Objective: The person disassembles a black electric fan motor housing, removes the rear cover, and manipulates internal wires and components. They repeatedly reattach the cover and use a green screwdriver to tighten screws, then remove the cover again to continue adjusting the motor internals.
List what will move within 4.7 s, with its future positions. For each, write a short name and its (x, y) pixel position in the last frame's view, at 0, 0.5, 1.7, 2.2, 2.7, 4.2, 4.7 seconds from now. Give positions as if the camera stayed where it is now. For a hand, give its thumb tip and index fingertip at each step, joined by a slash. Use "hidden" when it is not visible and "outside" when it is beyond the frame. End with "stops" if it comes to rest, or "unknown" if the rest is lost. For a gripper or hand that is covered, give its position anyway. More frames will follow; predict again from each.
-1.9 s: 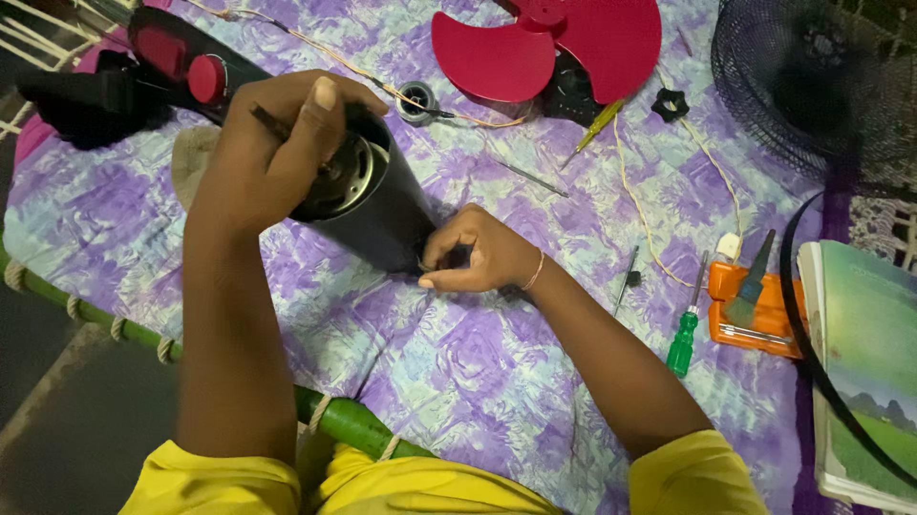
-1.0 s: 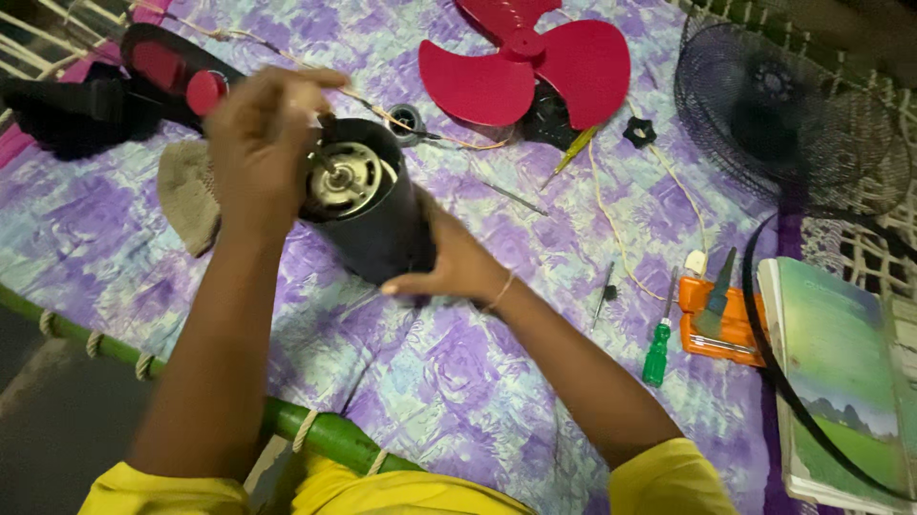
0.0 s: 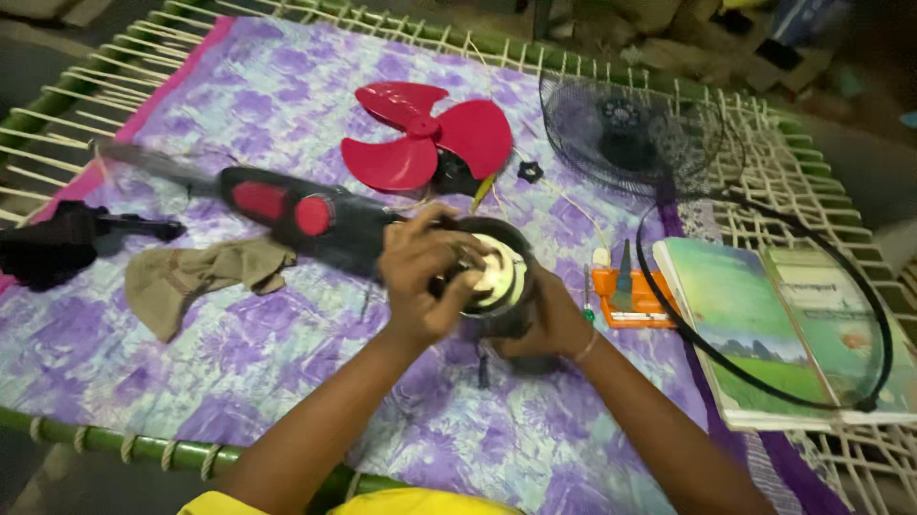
black cylindrical motor cover: (502, 293) (455, 298) (479, 278) (472, 288) (454, 277) (470, 260) (461, 292)
fan motor with black stand: (327, 226) (399, 189) (419, 192) (408, 185) (400, 158) (371, 193) (401, 203)
left hand: (477, 278)/(470, 270) (421, 299)/(423, 283) (449, 335)/(470, 253) (454, 330)/(448, 255) (432, 187)/(424, 197) (389, 208)/(440, 214) (385, 229)/(451, 240)
right hand: (492, 349)/(493, 263) (481, 339)/(476, 266) (509, 341)/(517, 312) (503, 317)/(527, 284) (503, 305)/(515, 268) (516, 299)/(528, 261) (495, 332)/(526, 269)

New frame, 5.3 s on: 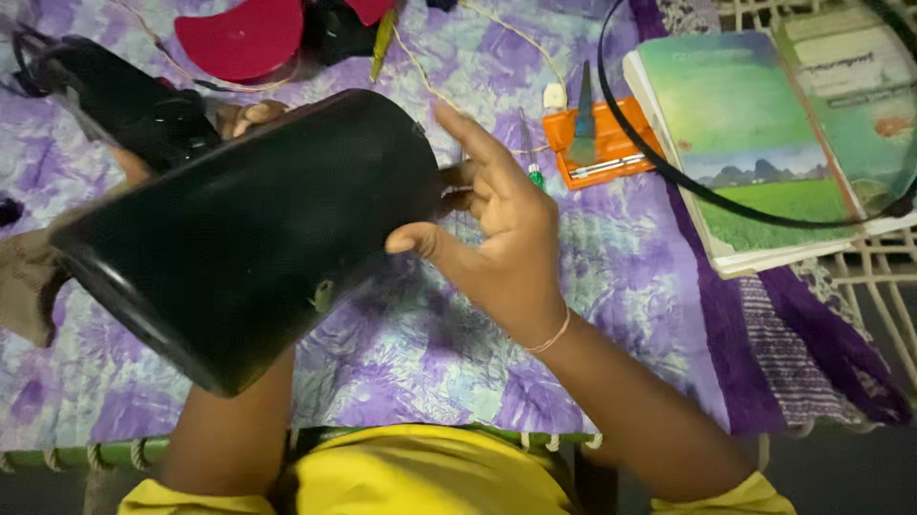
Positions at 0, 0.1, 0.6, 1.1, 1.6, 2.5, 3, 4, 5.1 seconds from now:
black cylindrical motor cover: (251, 236) (255, 232) (283, 220) (286, 171) (280, 234) (272, 240) (331, 184) (401, 165) (349, 193)
fan motor with black stand: (136, 107) (135, 104) (140, 99) (102, 92) (179, 76) (178, 74) (175, 41) (236, 65) (177, 91)
left hand: (174, 168)/(287, 160) (185, 164)/(293, 159) (182, 158)/(279, 156) (198, 126)/(285, 136) (178, 142)/(262, 158) (151, 120)/(262, 130) (201, 80)/(318, 76) (430, 209)/(372, 89) (426, 258)/(253, 37)
right hand: (395, 247)/(441, 131) (397, 237)/(422, 160) (416, 214)/(426, 193) (429, 195)/(422, 205) (426, 213)/(413, 239) (420, 217)/(438, 247) (459, 174)/(440, 190) (491, 155)/(472, 162) (454, 208)/(462, 193)

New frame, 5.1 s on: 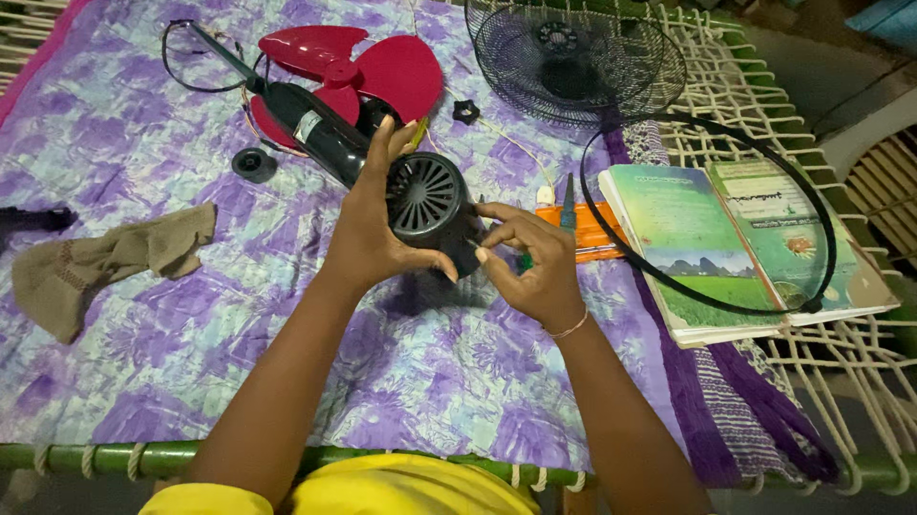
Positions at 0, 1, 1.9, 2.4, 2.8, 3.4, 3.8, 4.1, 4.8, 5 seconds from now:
black cylindrical motor cover: (433, 212) (389, 268) (523, 213) (524, 203) stops
fan motor with black stand: (324, 136) (311, 135) (329, 132) (328, 131) (318, 128) (318, 150) stops
left hand: (456, 283)/(383, 115) (391, 171)/(399, 203) (405, 161)/(397, 191) (407, 159)/(394, 190) (400, 166)/(394, 192) (385, 318)/(393, 309) (393, 317)/(401, 308) (394, 310)/(407, 302) (404, 294)/(417, 272) (404, 290)/(409, 265)
right hand: (479, 251)/(488, 240) (394, 304)/(411, 223) (496, 255)/(502, 187) (386, 325)/(380, 303) (412, 311)/(418, 299) (422, 325)/(424, 310) (410, 347)/(414, 336) (401, 336)/(401, 321) (403, 310)/(413, 279) (409, 301)/(418, 277)

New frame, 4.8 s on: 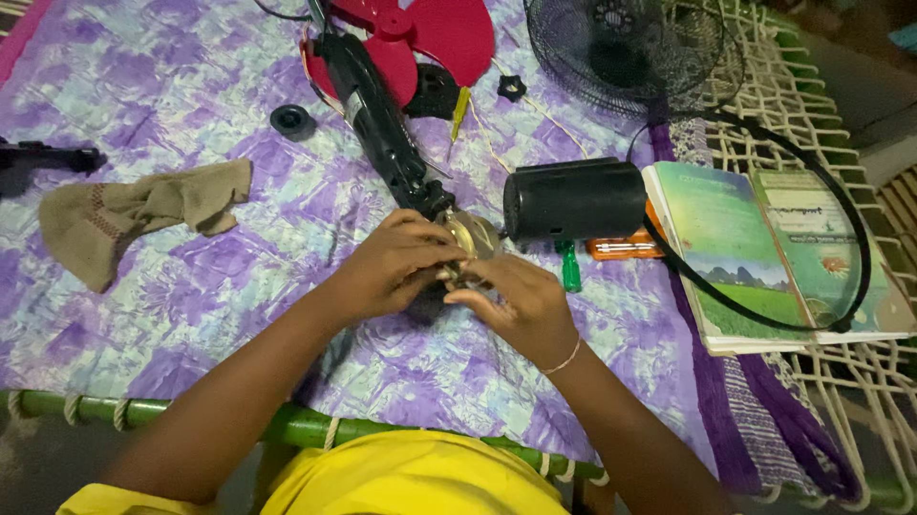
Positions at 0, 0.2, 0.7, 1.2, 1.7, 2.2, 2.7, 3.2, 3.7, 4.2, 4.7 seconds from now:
fan motor with black stand: (375, 122) (373, 121) (376, 114) (375, 111) (370, 109) (373, 109) (389, 112) (405, 107) (407, 101) (416, 105) (432, 107)
left hand: (444, 277)/(462, 257) (444, 273)/(452, 249) (448, 275)/(459, 260) (447, 289)/(454, 270) (446, 277)/(451, 265) (449, 276)/(455, 258) (454, 244)/(475, 229) (487, 217)/(509, 203) (530, 193)/(542, 186) (564, 177)/(572, 170) (579, 184)/(587, 172)
right hand: (448, 295)/(464, 266) (455, 287)/(468, 264) (463, 292)/(461, 288) (460, 274)/(475, 264) (464, 272)/(456, 260) (461, 265)/(464, 262) (478, 258)/(481, 230) (523, 242)/(521, 196) (551, 204)/(558, 185) (582, 183)/(581, 179) (595, 182)/(583, 187)

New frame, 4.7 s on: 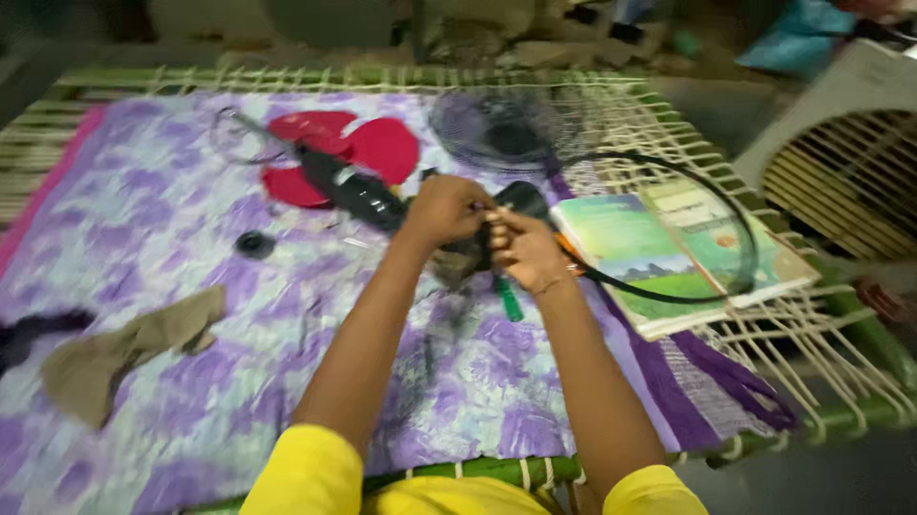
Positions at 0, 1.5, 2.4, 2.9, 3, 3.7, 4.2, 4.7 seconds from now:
left hand: (485, 218)/(488, 207) (475, 208)/(481, 204) (470, 216)/(477, 210) (467, 220)/(473, 216) (466, 221)/(473, 214) (468, 218)/(472, 213) (470, 224)/(479, 208) (474, 216)/(470, 210)
right hand: (500, 214)/(492, 220) (506, 225)/(496, 188) (490, 203)/(495, 199) (495, 221)/(487, 204) (492, 220)/(488, 205) (486, 228)/(490, 215) (496, 217)/(492, 208) (490, 213)/(490, 204)

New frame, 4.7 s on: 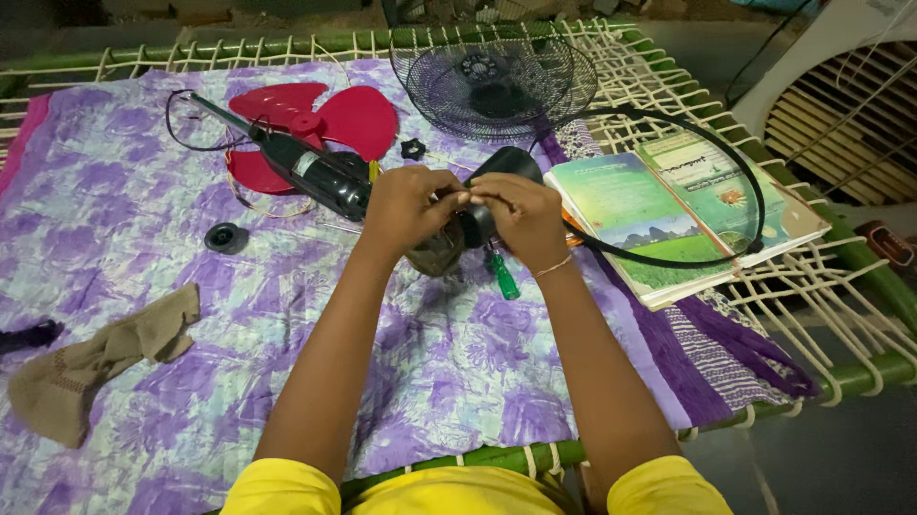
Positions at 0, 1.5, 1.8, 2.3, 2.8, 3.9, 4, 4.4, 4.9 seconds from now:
black cylindrical motor cover: (502, 172) (502, 172) (502, 172) (502, 172) (484, 202) (501, 236) (487, 257) (470, 233) (518, 191)
fan motor with black stand: (319, 175) (322, 177) (315, 185) (298, 199) (306, 192) (305, 189) (307, 188) (310, 187) (301, 196)
left hand: (463, 198)/(458, 191) (465, 209)/(469, 198) (455, 226)/(451, 169) (404, 333)/(376, 216) (426, 294)/(362, 226) (425, 273)/(358, 217) (426, 273)/(361, 217) (419, 273)/(368, 216) (421, 277)/(391, 221)
right hand: (480, 194)/(480, 185) (480, 205)/(477, 194) (477, 211)/(476, 199) (441, 269)/(433, 247) (508, 234)/(472, 173) (537, 200)/(523, 190) (523, 223)/(517, 194) (459, 278)/(500, 196) (549, 202)/(538, 194)

